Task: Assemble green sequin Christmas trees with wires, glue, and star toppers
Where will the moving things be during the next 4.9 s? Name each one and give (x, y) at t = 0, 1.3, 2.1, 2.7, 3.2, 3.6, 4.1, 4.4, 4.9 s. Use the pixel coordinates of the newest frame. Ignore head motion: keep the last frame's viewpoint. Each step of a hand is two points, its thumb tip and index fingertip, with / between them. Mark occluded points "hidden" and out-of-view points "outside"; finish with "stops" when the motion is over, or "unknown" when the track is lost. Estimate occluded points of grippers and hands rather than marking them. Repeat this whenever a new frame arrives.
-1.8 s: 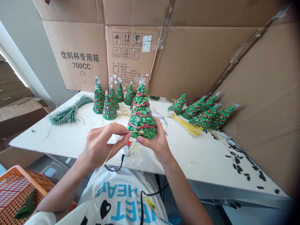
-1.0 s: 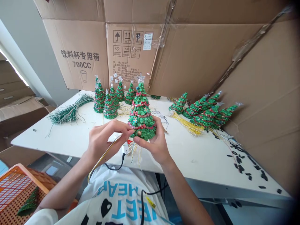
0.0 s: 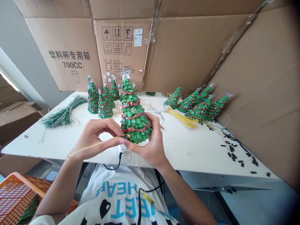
green Christmas tree with red garland and star topper: (134, 115) (128, 119) (126, 120) (121, 127) (123, 123) stops
thin yellow wire: (96, 144) (102, 134) (108, 130) (113, 122) (113, 134) (119, 129) (121, 129) hidden hidden
left hand: (125, 141)/(121, 137) (123, 134)/(120, 132) (120, 132)/(119, 129) (119, 123)/(113, 123) (123, 137)/(128, 130) (124, 131)/(124, 126) (122, 132)/(117, 133) (125, 135)/(118, 136) (124, 135)/(124, 133)
right hand: (122, 142)/(142, 115) (128, 132)/(131, 123) (128, 129)/(129, 127) (126, 133)/(124, 131) (129, 129)/(125, 127) (125, 132)/(126, 127) (124, 135)/(128, 128) (122, 138)/(128, 128) (124, 134)/(128, 128)

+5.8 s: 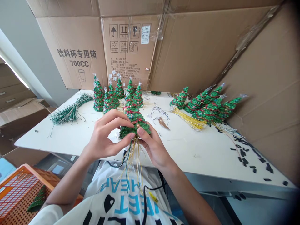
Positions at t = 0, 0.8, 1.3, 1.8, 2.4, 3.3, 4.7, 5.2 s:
green Christmas tree with red garland and star topper: (134, 120) (141, 115) (144, 112) (138, 115) (137, 116) (129, 123) (92, 109) (68, 104)
white hot glue gun with red trigger: (127, 146) (127, 146) (127, 146) (127, 146) (127, 146) (127, 146) (125, 138) (125, 136)
left hand: (134, 133)/(134, 128) (130, 131)/(134, 130) (135, 136)/(139, 131) (132, 132)/(134, 131) (127, 126)/(129, 124) (130, 119)/(120, 108) (84, 96)/(85, 99) (55, 89)/(58, 94)
right hand: (136, 127)/(136, 125) (131, 136)/(145, 120) (137, 133)/(148, 119) (132, 135)/(142, 120) (133, 130)/(140, 122) (132, 131)/(132, 128) (126, 134)/(131, 134) (126, 145)/(129, 136)

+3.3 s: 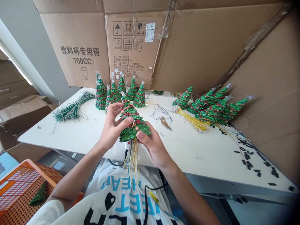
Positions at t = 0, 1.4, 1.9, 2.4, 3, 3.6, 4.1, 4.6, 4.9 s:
green Christmas tree with red garland and star topper: (132, 122) (95, 107) (71, 101) (80, 103) (125, 125) (124, 128) (112, 115) (95, 103) (98, 104)
white hot glue gun with red trigger: (128, 145) (127, 137) (127, 135) (146, 120) (152, 122) (152, 123) (149, 122) (132, 126) (131, 126)
left hand: (133, 118)/(123, 107) (87, 93)/(89, 97) (59, 86)/(61, 91) (75, 91)/(76, 95) (135, 139)/(129, 110) (132, 147)/(129, 113) (124, 128)/(111, 101) (110, 118)/(91, 91) (111, 120)/(96, 91)
right hand: (136, 130)/(135, 127) (128, 133)/(133, 133) (127, 144)/(131, 135) (141, 123)/(139, 120) (135, 128)/(141, 127) (131, 131)/(139, 126) (141, 123)/(140, 124) (129, 131)/(128, 133) (128, 132)/(127, 136)

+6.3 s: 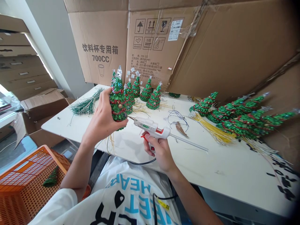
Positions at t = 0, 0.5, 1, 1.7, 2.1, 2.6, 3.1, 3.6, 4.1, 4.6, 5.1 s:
green Christmas tree with red garland and star topper: (118, 101) (118, 100) (118, 101) (119, 100) (117, 100) (109, 99) (118, 108) (137, 117) (147, 123) (144, 123) (143, 122)
white hot glue gun with red trigger: (151, 129) (151, 129) (152, 129) (152, 129) (153, 129) (144, 130) (140, 134) (146, 147) stops
left hand: (125, 119)/(117, 88) (125, 118)/(117, 89) (126, 118)/(118, 89) (126, 119)/(118, 90) (128, 118)/(117, 89) (121, 103)/(112, 91) (116, 99)/(117, 100) (145, 114)/(141, 108) (154, 118)/(148, 113) (154, 122)/(147, 114) (155, 126)/(148, 116)
right hand: (145, 133)/(143, 138) (145, 132)/(143, 137) (145, 133)/(143, 138) (145, 133)/(143, 137) (147, 132)/(144, 136) (146, 133)/(147, 133) (139, 140)/(143, 137) (157, 138)/(153, 134) (155, 140)/(154, 148) (155, 143)/(156, 155) (155, 145)/(158, 159)

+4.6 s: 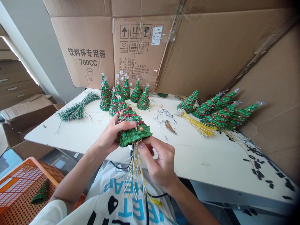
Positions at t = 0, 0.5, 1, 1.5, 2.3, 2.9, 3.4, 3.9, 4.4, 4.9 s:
green Christmas tree with red garland and star topper: (131, 124) (130, 124) (131, 125) (132, 126) (138, 123) (138, 124) (138, 125) (139, 126) stops
thin yellow wire: hidden hidden hidden hidden hidden (138, 169) (127, 174) (122, 177) (120, 178) (116, 177)
left hand: (138, 123)/(134, 115) (140, 126)/(135, 118) (141, 128)/(135, 117) (142, 129)/(134, 116) (143, 123)/(137, 112) (140, 130)/(132, 112) (139, 128)/(133, 115) (140, 133)/(134, 115) (142, 135)/(136, 112) (140, 133)/(136, 117)
right hand: (142, 142)/(144, 155) (142, 145)/(146, 158) (139, 141)/(144, 158) (140, 143)/(141, 156) (143, 138)/(141, 148) (143, 139)/(139, 147) (140, 138)/(137, 140) (141, 141)/(136, 143) stops

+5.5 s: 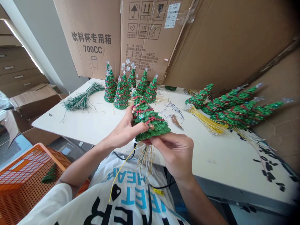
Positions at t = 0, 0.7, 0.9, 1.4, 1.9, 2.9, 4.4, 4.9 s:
green Christmas tree with red garland and star topper: (148, 119) (148, 117) (147, 118) (146, 119) (149, 119) (150, 120) (157, 113) (160, 113)
thin yellow wire: (120, 167) (130, 173) (134, 176) (126, 170) (136, 171) (146, 175) (149, 166) hidden
left hand: (148, 125)/(144, 108) (149, 124)/(141, 98) (154, 125)/(140, 100) (151, 127)/(140, 105) (157, 129)/(142, 99) (151, 131)/(138, 98) (168, 141)/(155, 123) (168, 138)/(160, 125)
right hand: (149, 135)/(143, 137) (151, 134)/(149, 137) (152, 134)/(149, 137) (149, 133)/(145, 138) (152, 136)/(150, 135) (154, 138)/(155, 130) (160, 129)/(158, 125) (162, 128)/(159, 130)

